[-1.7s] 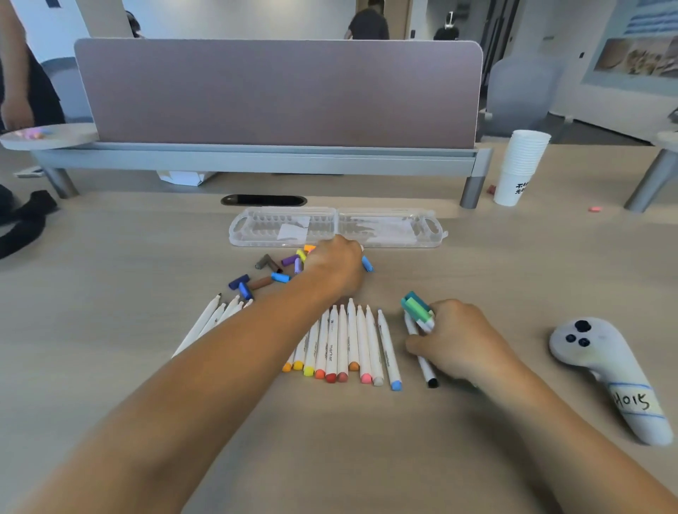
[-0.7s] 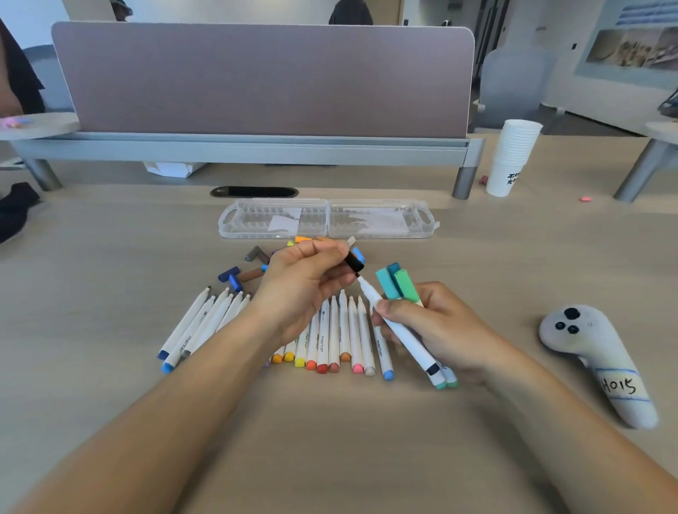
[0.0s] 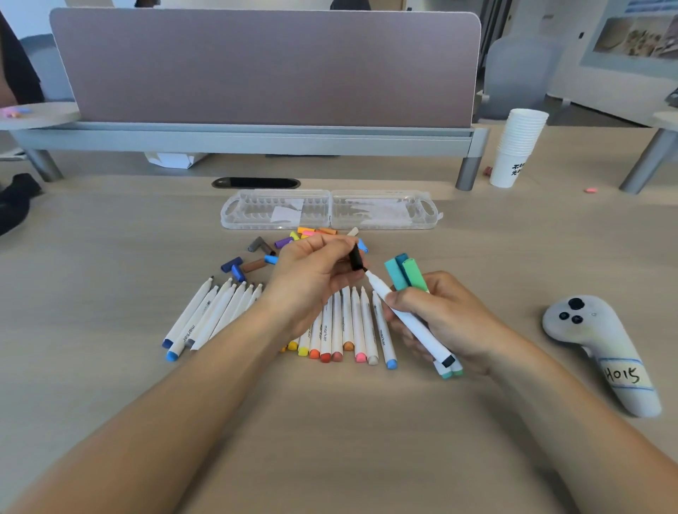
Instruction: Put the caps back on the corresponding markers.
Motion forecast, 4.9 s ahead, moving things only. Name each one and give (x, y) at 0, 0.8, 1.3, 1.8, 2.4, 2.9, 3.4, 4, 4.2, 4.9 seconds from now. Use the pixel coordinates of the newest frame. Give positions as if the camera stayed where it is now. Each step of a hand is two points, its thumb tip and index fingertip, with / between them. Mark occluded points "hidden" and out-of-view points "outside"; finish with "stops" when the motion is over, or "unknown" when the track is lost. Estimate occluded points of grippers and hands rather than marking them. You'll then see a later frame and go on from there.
bunch of green and teal markers: (424, 309) (419, 294) (429, 274) (407, 265) (423, 236) (423, 238) (421, 238) (427, 238) stops
black marker: (410, 319) (408, 317) (411, 284) (405, 272) hidden hidden (421, 237) (432, 236) stops
black marker cap: (356, 258) (381, 262) (416, 246) hidden hidden hidden (399, 236) stops
light blue marker: (383, 331) (383, 331) (383, 331) (383, 331) (383, 331) (383, 331) (383, 331) (393, 333) (391, 312) (397, 278)
light blue marker cap: (362, 246) (362, 246) (362, 246) (362, 246) (362, 246) (362, 246) (362, 246) (362, 246) (362, 246) (330, 251)
left hand: (348, 244)/(359, 248) (372, 246)/(375, 247) (364, 252)/(370, 241) (397, 266)/(394, 251) (406, 235)/(407, 223) (396, 232)/(400, 222) (375, 230)/(387, 213) (277, 263)/(285, 262) (299, 254)/(308, 261) (371, 244)/(373, 232)
right hand: (381, 300)/(391, 321) (383, 281)/(394, 308) (401, 283)/(402, 286) (389, 273)/(395, 262) (434, 239)/(419, 228) (425, 235)/(427, 226) (421, 235)/(430, 222) (373, 303)/(390, 292) (375, 285)/(392, 293) (395, 254)/(387, 267)

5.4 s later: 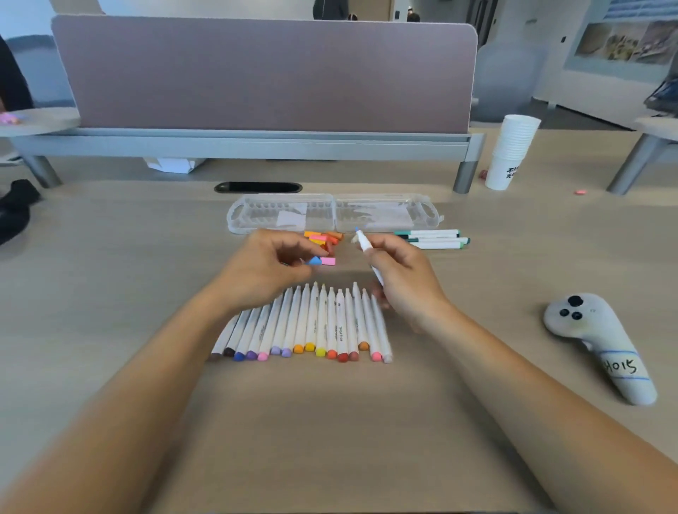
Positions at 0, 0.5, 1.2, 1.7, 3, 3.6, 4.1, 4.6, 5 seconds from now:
light blue marker: (373, 262) (362, 288) (369, 310) (391, 292) (435, 292) (416, 280) (395, 291) (395, 294) (406, 295)
light blue marker cap: (315, 261) (315, 278) (334, 302) (364, 278) (421, 246) (406, 238) (378, 258) (380, 263) (400, 255)
pale gray marker: (381, 330) (381, 330) (381, 330) (381, 330) (408, 296) (396, 284) (365, 293) (369, 306) (395, 285)
pale gray marker cap: (355, 238) (355, 238) (355, 238) (355, 238) hidden (328, 264) (321, 261) (348, 294) (387, 244)
left hand: (316, 269)/(327, 257) (329, 292)/(325, 272) (348, 312)/(349, 301) (326, 295)/(327, 281) (351, 230)/(361, 229) (327, 267)/(338, 262) (320, 249)/(325, 269) (351, 277)/(341, 293) (318, 243)/(326, 251)
right hand: (368, 245)/(355, 247) (351, 283)/(340, 282) (351, 310)/(357, 300) (368, 292)/(379, 297) (402, 278)/(408, 281) (383, 258)/(373, 271) (353, 280)/(347, 290) (350, 298)/(352, 308) (376, 270)/(376, 270)

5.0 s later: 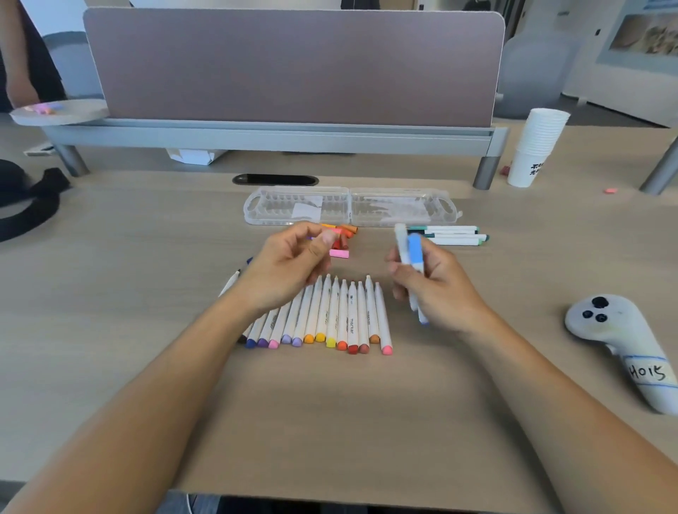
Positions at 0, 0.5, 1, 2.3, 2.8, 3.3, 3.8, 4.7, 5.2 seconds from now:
light blue marker: (420, 288) (437, 281) (403, 290) (415, 282) (419, 281) (422, 274) (402, 286) (410, 298) (400, 283)
light blue marker cap: (415, 248) (439, 235) (387, 276) (400, 267) (404, 267) (410, 252) (388, 263) (393, 257) (389, 256)
pale gray marker: (409, 278) (435, 258) (405, 282) (415, 272) (412, 280) (402, 271) (380, 287) (384, 281) (378, 273)
pale gray marker cap: (402, 236) (433, 226) (376, 271) (389, 263) (392, 265) (393, 249) (371, 260) (376, 250) (375, 244)
bright pink marker: (382, 319) (382, 319) (389, 320) (399, 311) (410, 311) (392, 293) (373, 309) (385, 308) (391, 314)
bright pink marker cap: (333, 231) (333, 231) (333, 231) (328, 228) (330, 254) (318, 255) (329, 263) (345, 266) (359, 268)
left hand: (332, 233)/(339, 242) (309, 233)/(308, 239) (328, 216)/(320, 223) (332, 238)/(328, 225) (337, 268)/(337, 256) (318, 240)/(320, 235) (329, 247)/(327, 247) (340, 256)/(344, 248) (353, 255)/(355, 249)
right hand: (390, 263)/(390, 262) (408, 240)/(419, 277) (382, 293)/(391, 290) (387, 286)/(407, 274) (396, 299)/(412, 296) (387, 284)/(391, 292) (364, 303)/(375, 308) (366, 287)/(376, 307) (363, 273)/(370, 304)

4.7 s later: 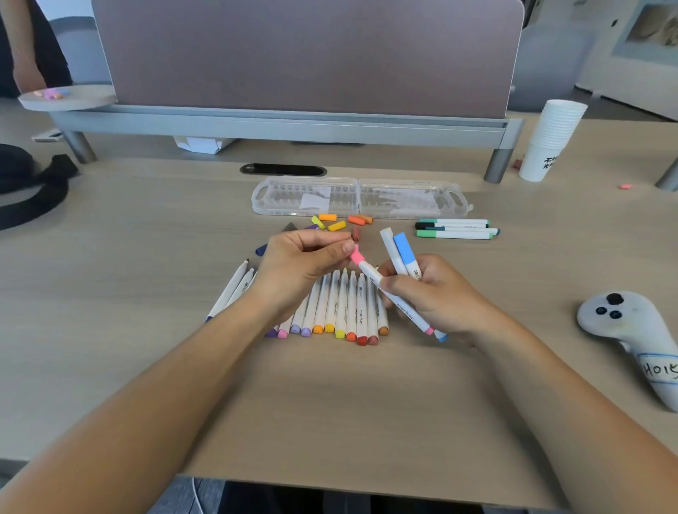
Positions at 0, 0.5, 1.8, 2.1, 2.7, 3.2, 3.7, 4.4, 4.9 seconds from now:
light blue marker: (422, 290) (411, 276) (418, 279) (426, 275) (425, 269) (429, 302) (428, 307) (413, 308) (402, 304)
light blue marker cap: (405, 248) (400, 248) (401, 266) (411, 259) (410, 247) (409, 244) (410, 249) (395, 259) (392, 261)
pale gray marker: (403, 270) (395, 261) (415, 274) (424, 268) (422, 261) (417, 269) (411, 278) hidden hidden
pale gray marker cap: (389, 241) (388, 235) (402, 253) (412, 248) (408, 235) (402, 237) (399, 244) (387, 244) (385, 241)
bright pink marker: (397, 299) (403, 306) hidden hidden hidden (413, 291) (409, 299) (395, 297) (383, 277)
bright pink marker cap: (357, 256) (370, 258) (388, 252) (400, 246) (396, 237) (395, 240) (390, 247) (377, 249) (375, 243)
tan orange marker: (381, 311) (381, 311) (393, 297) (403, 293) (395, 278) (389, 273) (387, 286) (379, 291) (374, 289)
tan orange marker cap: (367, 219) (367, 219) hidden hidden (333, 212) (335, 242) (333, 249) (346, 255) (356, 241)
left hand: (351, 246)/(355, 238) (364, 246)/(366, 240) (372, 218)/(371, 218) (369, 214)/(371, 217) (338, 214)/(342, 217) (330, 230)/(333, 236) (328, 226)/(330, 248) (339, 235)/(351, 249) (352, 220)/(365, 210)
right hand: (377, 278)/(387, 298) (374, 264)/(380, 295) (389, 283)/(415, 289) (403, 288)/(425, 286) (393, 279)/(398, 282) (382, 267)/(382, 292) (382, 280)/(379, 295) (370, 282)/(375, 294) (366, 274)/(369, 287)

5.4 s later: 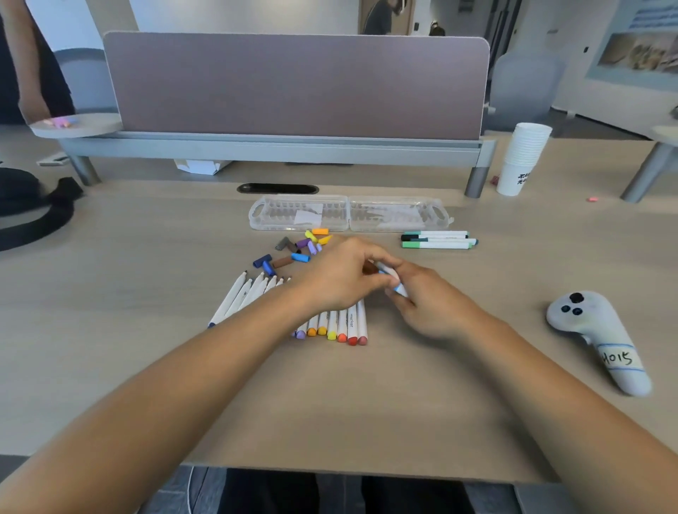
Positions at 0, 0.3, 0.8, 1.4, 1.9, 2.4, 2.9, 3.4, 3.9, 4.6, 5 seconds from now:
light blue marker: (400, 288) (419, 294) (434, 261) (439, 256) (429, 257) (422, 258) (453, 259) stops
light blue marker cap: (393, 282) (402, 290) (415, 260) stops
bright pink marker: (399, 266) (413, 259) (432, 250) (440, 243) (437, 244) (446, 244) (455, 245) stops
bright pink marker cap: (389, 250) (401, 250) (418, 250) (422, 243) stops
tan orange marker: (399, 286) (418, 284) (433, 255) (437, 250) (440, 250) (444, 249) stops
dusty rose marker: (361, 321) (361, 321) (361, 321) (361, 321) (361, 321) (361, 321) (360, 314) (385, 291) (390, 285) (395, 278) (373, 274)
dusty rose marker cap: (346, 248) (346, 248) (346, 248) (346, 248) (346, 248) (346, 248) (346, 248) (346, 248) (351, 249) (357, 251) (328, 255)
left hand: (395, 278)/(401, 258) (400, 284)/(401, 273) (402, 258)/(413, 245) (406, 252)/(410, 239) (389, 249)/(398, 235) (365, 239)/(384, 228) (298, 241)/(305, 243) (319, 235)/(311, 246) (364, 241)/(344, 235) (365, 249)/(350, 251) (326, 257)/(316, 264)
right hand: (384, 287)/(374, 270) (403, 301)/(406, 276) (442, 265)/(430, 249) (453, 255)/(437, 235) (435, 245)/(447, 225) (423, 242)/(437, 226) (354, 293)/(366, 279) (373, 275)/(378, 273) (381, 268)/(383, 268) (390, 264)/(384, 266) (370, 267)/(364, 275)

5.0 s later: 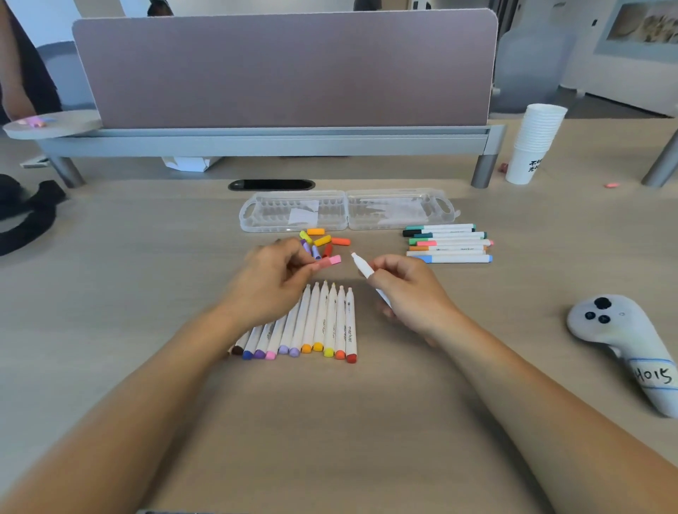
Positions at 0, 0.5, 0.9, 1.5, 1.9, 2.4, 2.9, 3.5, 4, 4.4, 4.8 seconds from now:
dusty rose marker: (374, 282) (354, 293) (359, 299) (358, 292) (391, 270) (373, 306) (388, 295) (383, 297) (382, 297) (371, 293) (371, 292)
dusty rose marker cap: (323, 263) (319, 276) (335, 295) (340, 286) (376, 254) (350, 297) (365, 284) (367, 253) (367, 254) (357, 261) (356, 262)
red marker: (351, 325) (351, 325) (351, 325) (351, 325) (351, 325) (351, 325) (381, 313) (354, 302) (356, 303) (356, 308) (357, 314)
red marker cap: (327, 250) (327, 250) (327, 250) (327, 250) (327, 250) (327, 250) (326, 250) (323, 251) (324, 259) (333, 265) (345, 268)
left hand: (321, 264)/(310, 272) (321, 274)/(316, 277) (324, 292)/(327, 289) (330, 281)/(336, 280) (278, 256)/(260, 273) (301, 237)/(293, 248) (337, 246)/(321, 239) (319, 239)/(325, 240) (320, 247)/(326, 250) (331, 250)/(335, 253) (345, 251)/(347, 248)
right hand: (370, 273)/(364, 282) (344, 289)/(342, 300) (349, 293)/(337, 288) (348, 289)/(340, 284) (365, 262)/(397, 288) (341, 309)/(370, 318) (374, 305)/(392, 307) (353, 293)/(361, 311) (351, 295)/(354, 308) (341, 287)/(353, 310) (343, 288)/(350, 305)

